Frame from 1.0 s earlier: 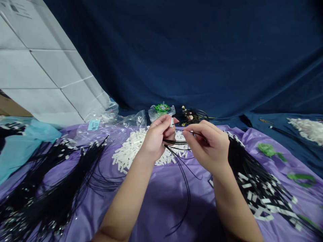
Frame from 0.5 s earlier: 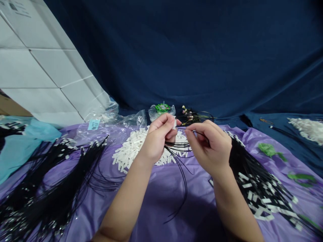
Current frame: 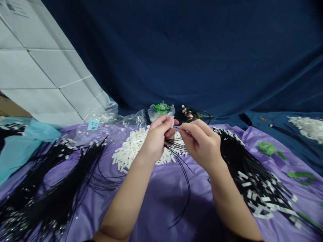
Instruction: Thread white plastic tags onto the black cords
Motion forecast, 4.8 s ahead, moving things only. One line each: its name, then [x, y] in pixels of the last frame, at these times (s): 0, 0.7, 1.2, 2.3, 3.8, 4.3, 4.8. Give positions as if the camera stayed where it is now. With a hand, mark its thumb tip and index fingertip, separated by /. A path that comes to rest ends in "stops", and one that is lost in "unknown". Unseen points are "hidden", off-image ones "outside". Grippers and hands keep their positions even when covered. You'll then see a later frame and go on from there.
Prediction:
bunch of black cords: [173, 145] [166, 134] [165, 134] [173, 140] [179, 142] [174, 144] [173, 146]
white plastic tag: [173, 123] [156, 115] [158, 117] [169, 119] [176, 120] [171, 122] [172, 124]
left hand: [175, 116]/[175, 125] [157, 112]/[159, 116] [159, 112]/[162, 117] [171, 114]/[168, 123] [178, 117]/[177, 125] [174, 118]/[174, 125] [174, 119]/[174, 127]
right hand: [182, 130]/[178, 129] [175, 142]/[172, 145] [172, 140]/[172, 142] [180, 132]/[181, 133] [183, 128]/[181, 131] [179, 131]/[176, 133] [179, 130]/[178, 133]

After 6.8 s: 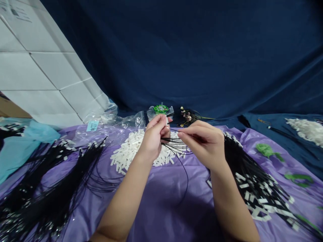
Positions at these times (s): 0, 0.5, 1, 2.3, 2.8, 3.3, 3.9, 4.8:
bunch of black cords: [172, 143] [171, 145] [172, 147] [157, 127] [171, 134] [174, 135] [177, 136] [174, 139]
white plastic tag: [167, 120] [169, 123] [171, 125] [142, 115] [159, 116] [163, 118] [169, 119] [165, 119]
left hand: [169, 115]/[169, 122] [172, 118]/[169, 124] [174, 119]/[173, 127] [143, 111]/[144, 117] [159, 111]/[159, 122] [162, 115]/[163, 122] [170, 120]/[172, 124] [167, 115]/[165, 121]
right hand: [182, 135]/[179, 135] [185, 132]/[182, 136] [186, 133]/[181, 136] [210, 133]/[209, 129] [184, 130]/[183, 130] [184, 130]/[182, 133] [185, 128]/[184, 134] [186, 127]/[199, 113]

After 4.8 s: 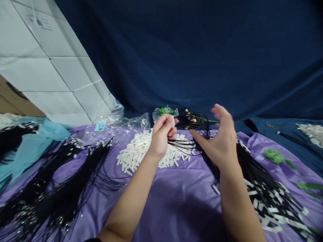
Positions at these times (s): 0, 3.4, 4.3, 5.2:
bunch of black cords: hidden [170, 151] [180, 139] [181, 154]
white plastic tag: hidden hidden [184, 138] [182, 127]
left hand: [175, 117]/[173, 123] [163, 132]/[166, 134] [169, 127]/[174, 127] [185, 125]/[182, 135]
right hand: [194, 129]/[207, 116] [176, 147]/[178, 144] [176, 139]/[177, 139] [184, 127]/[185, 128]

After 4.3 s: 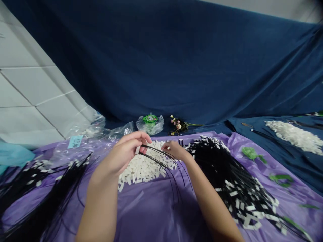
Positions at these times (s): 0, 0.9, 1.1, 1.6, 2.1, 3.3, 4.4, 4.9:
bunch of black cords: [156, 155] [159, 170] [157, 166] [156, 170] [155, 173] [152, 169] [149, 171] [152, 175]
white plastic tag: [168, 147] [160, 141] [154, 135] [154, 135] [153, 134] [155, 138] [155, 135] [156, 139]
left hand: [144, 143]/[150, 143] [162, 138]/[160, 149] [157, 132]/[155, 144] [155, 132]/[155, 145] [153, 131]/[154, 146] [153, 133]/[157, 143] [155, 133]/[155, 147] [156, 136]/[157, 152]
right hand: [160, 150]/[161, 150] [160, 142]/[162, 141] [157, 151]/[160, 154] [155, 157]/[157, 163] [150, 163]/[154, 164] [155, 156]/[157, 160] [218, 123]/[211, 119] [169, 144]/[170, 148]

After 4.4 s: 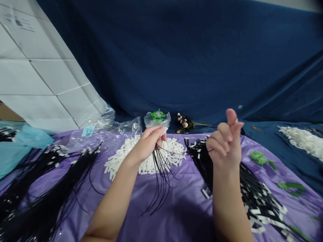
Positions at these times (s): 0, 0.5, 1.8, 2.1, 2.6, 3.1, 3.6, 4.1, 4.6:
bunch of black cords: [159, 161] [162, 165] [161, 171] [162, 171] [166, 161] [164, 162] [166, 164] [164, 161] [165, 160]
white plastic tag: [166, 129] [167, 132] [175, 138] [176, 140] [162, 129] [163, 128] [167, 131] [164, 130] [165, 129]
left hand: [166, 126]/[164, 140] [167, 129]/[167, 144] [175, 135]/[168, 149] [177, 137]/[170, 151] [164, 126]/[163, 138] [165, 127]/[164, 139] [168, 130]/[167, 142] [165, 128]/[164, 140] [166, 127]/[165, 140]
right hand: [232, 121]/[224, 117] [179, 138]/[180, 142] [179, 139]/[177, 140] [180, 141]/[177, 144] [174, 144]/[174, 142] [166, 151]/[165, 154] [166, 150]/[170, 153] [191, 131]/[184, 132] [201, 130]/[201, 127]

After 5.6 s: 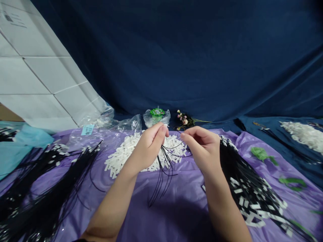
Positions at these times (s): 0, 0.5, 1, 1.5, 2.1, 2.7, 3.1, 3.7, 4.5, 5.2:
bunch of black cords: [165, 159] [165, 163] [162, 162] [160, 155] [159, 156] [159, 156] [161, 160] [161, 164] [163, 161] [163, 156]
white plastic tag: [166, 126] [171, 132] [168, 130] [153, 122] [154, 124] [158, 126] [166, 128] [169, 130] [166, 128] [158, 124]
left hand: [167, 126]/[167, 138] [172, 131]/[169, 145] [168, 128]/[166, 141] [154, 117]/[156, 129] [157, 120]/[156, 129] [161, 122]/[160, 130] [168, 124]/[166, 135] [170, 127]/[167, 140] [168, 124]/[166, 136] [160, 119]/[161, 130]
right hand: [182, 135]/[183, 141] [180, 135]/[177, 135] [179, 134]/[178, 131] [163, 148]/[159, 148] [189, 128]/[183, 129] [254, 116]/[237, 119] [181, 131]/[181, 134] [180, 133]/[178, 134] [180, 132]/[178, 129] [168, 143]/[167, 144]

